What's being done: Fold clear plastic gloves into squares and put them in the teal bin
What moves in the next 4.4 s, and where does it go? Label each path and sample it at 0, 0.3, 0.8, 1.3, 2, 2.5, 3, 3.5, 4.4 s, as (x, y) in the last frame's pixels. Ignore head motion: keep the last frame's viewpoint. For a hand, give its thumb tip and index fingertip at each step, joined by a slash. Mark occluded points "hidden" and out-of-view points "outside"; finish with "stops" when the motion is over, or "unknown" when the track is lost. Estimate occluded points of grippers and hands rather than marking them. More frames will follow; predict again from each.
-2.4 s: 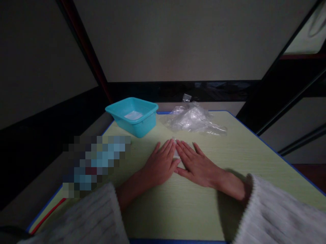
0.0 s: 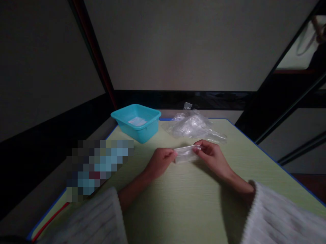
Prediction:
clear plastic glove: (186, 154) (187, 157) (186, 158) (185, 158) (186, 165) (183, 151) (180, 150) (180, 154) (179, 156)
left hand: (176, 153)/(177, 162) (180, 154)/(180, 159) (180, 155)/(180, 159) (178, 157)/(176, 141) (182, 175)/(189, 160) (180, 163)/(181, 144) (179, 159)/(176, 140) (179, 156)/(175, 140) (148, 131)/(138, 131)
right hand: (192, 148)/(194, 151) (193, 149)/(198, 143) (187, 158)/(183, 152) (187, 160)/(183, 150) (190, 164)/(183, 151) (188, 157)/(188, 136) (181, 161)/(178, 147) (183, 164)/(177, 148) (182, 167)/(176, 150)

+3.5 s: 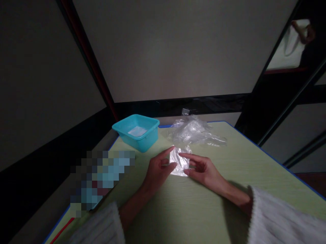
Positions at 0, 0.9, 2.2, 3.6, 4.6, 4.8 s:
clear plastic glove: (180, 161) (179, 163) (188, 150) (178, 132) (184, 149) (183, 149)
teal plastic bin: (136, 132) (136, 132) (149, 127) (181, 141) (186, 144) (186, 143)
left hand: (178, 164)/(174, 147) (147, 141)/(138, 142) (144, 143)/(140, 149) (165, 159)/(158, 166) (169, 160)/(161, 166) (168, 158)/(160, 166)
right hand: (183, 172)/(177, 155) (182, 175)/(176, 158) (193, 159)/(188, 145) (187, 131)/(175, 120) (192, 144)/(170, 140) (191, 145)/(170, 140)

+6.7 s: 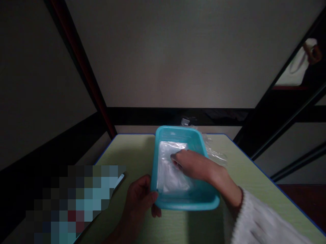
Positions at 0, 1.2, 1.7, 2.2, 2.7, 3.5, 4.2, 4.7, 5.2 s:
clear plastic glove: (175, 173) (173, 174) (171, 173) (170, 169) (172, 171) (179, 185) (175, 211) (180, 204) (182, 199)
teal plastic bin: (183, 168) (180, 165) (178, 164) (177, 160) (179, 161) (183, 177) (182, 206) (182, 209) (182, 209)
left hand: (160, 191)/(152, 196) (162, 189)/(153, 194) (162, 187)/(154, 192) (159, 184)/(151, 189) (159, 186)/(152, 191) (153, 187)/(151, 189) (147, 183)/(143, 181) (189, 235)/outside (182, 236)/outside
right hand: (179, 163)/(176, 165) (185, 186)/(172, 174) (175, 186)/(165, 170) (180, 167)/(158, 162) (179, 169)/(157, 166) (169, 171)/(165, 175) (177, 200)/(168, 207) (178, 199)/(172, 202) (183, 187)/(171, 188)

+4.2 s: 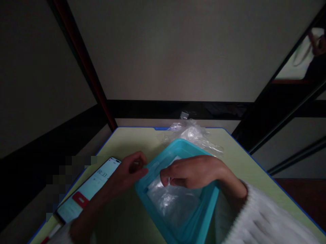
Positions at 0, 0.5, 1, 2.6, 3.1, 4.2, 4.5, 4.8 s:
clear plastic glove: (172, 195) (176, 188) (178, 184) (174, 192) (137, 135) stops
teal plastic bin: (178, 191) (178, 193) (178, 193) (178, 193) (178, 193) (139, 135) (137, 136) (136, 136)
left hand: (145, 169)/(142, 168) (183, 212)/(188, 237) (177, 214)/(179, 224) (168, 198)/(171, 194) (149, 169)/(145, 173) (120, 136)/(118, 144) stops
right hand: (174, 184)/(165, 190) (175, 184)/(169, 187) (180, 173)/(168, 174) (194, 178)/(185, 189) (198, 158)/(185, 164) (197, 144)/(185, 137) (192, 146)/(181, 138) (191, 134)/(181, 122)

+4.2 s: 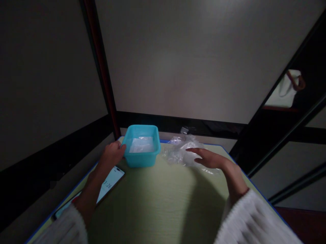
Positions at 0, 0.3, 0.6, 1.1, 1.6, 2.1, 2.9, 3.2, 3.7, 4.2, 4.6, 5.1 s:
clear plastic glove: hidden hidden (180, 150) (184, 149) (181, 164) (178, 199) (171, 206) (175, 211) (178, 214) (180, 222) (176, 222) (170, 217)
left hand: (125, 145)/(123, 152) (124, 145)/(122, 152) (124, 145)/(122, 153) (128, 141)/(127, 139) (159, 164)/(158, 165) (153, 190)/(162, 182) (161, 175)/(166, 161) (169, 192)/(173, 176) (176, 216)/(181, 190) (174, 231)/(183, 197) (173, 220)/(178, 189) (170, 206)/(175, 183)
right hand: (196, 159)/(184, 151) (190, 160)/(181, 152) (190, 148)/(181, 137) (195, 139)/(190, 136) (187, 186)/(185, 190) (178, 235)/(175, 220) (171, 239)/(160, 215) (178, 214)/(170, 198) (197, 181)/(191, 178) (199, 180)/(191, 171) (189, 187)/(182, 177) (183, 222)/(190, 227)

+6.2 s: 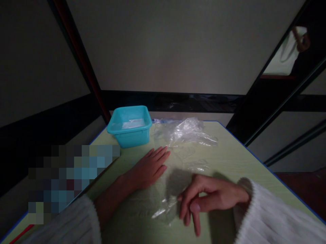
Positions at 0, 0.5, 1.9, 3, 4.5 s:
clear plastic glove: (169, 188) (172, 193) (182, 200) (180, 199) (176, 192)
left hand: (165, 167)/(170, 154) (165, 167)/(170, 155) (188, 223)/(199, 189) (180, 185)/(182, 165) (162, 177)/(168, 157)
right hand: (187, 205)/(175, 219) (190, 225)/(179, 236) (185, 158)/(183, 154) (181, 167)/(176, 152) (188, 169)/(184, 148)

